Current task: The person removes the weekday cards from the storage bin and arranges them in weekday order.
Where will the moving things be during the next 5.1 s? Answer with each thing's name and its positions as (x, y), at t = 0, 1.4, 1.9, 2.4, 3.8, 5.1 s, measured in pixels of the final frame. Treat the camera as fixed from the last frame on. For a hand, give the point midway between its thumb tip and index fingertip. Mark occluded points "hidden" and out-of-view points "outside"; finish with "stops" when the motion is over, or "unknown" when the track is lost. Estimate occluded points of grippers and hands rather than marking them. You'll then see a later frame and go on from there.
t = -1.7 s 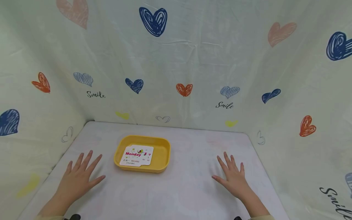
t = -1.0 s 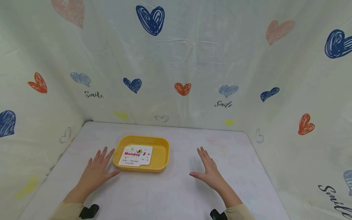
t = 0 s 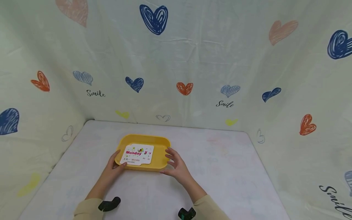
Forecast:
right hand: (161, 160) (142, 151) (138, 151) (137, 152) (140, 153) (144, 146)

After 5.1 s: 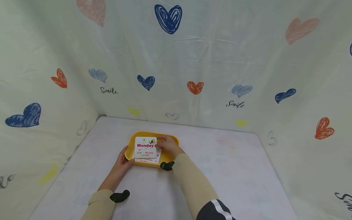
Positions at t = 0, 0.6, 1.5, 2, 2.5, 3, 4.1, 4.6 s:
white Monday card: (145, 148) (151, 145) (176, 143) (191, 143) (194, 144) (193, 146) stops
right hand: (153, 143) (159, 139) (185, 138) (199, 139) (202, 141) (200, 143) (200, 145) (192, 143)

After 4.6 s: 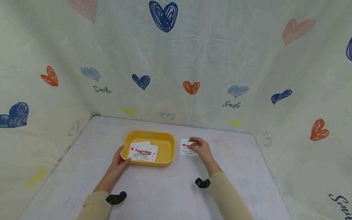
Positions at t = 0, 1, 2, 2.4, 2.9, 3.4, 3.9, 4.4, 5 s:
right hand: (188, 143) (159, 147) (148, 150) (146, 153) (146, 152) (147, 150) (148, 151) (147, 151) (148, 148)

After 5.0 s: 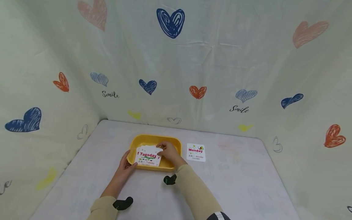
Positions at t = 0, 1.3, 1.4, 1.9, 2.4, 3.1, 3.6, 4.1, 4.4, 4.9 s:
white Tuesday card: (149, 156) (151, 155) (152, 154) (155, 149) (160, 146) (169, 140) (182, 140) (193, 145) (199, 148) (209, 151)
right hand: (154, 151) (157, 148) (157, 147) (162, 143) (167, 141) (176, 138) (188, 139) (200, 143) (207, 147) (216, 150)

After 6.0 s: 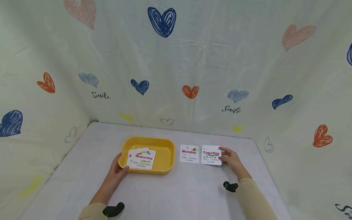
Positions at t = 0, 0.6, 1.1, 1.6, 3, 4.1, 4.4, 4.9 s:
right hand: (219, 154) (219, 156) (218, 158) (218, 158) (217, 158) (218, 156) (210, 152) (187, 152)

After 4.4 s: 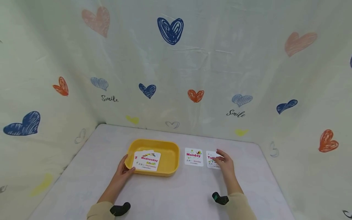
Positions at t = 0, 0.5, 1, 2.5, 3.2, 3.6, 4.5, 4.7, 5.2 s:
right hand: (215, 155) (192, 154) (175, 153) (158, 158) (155, 157) stops

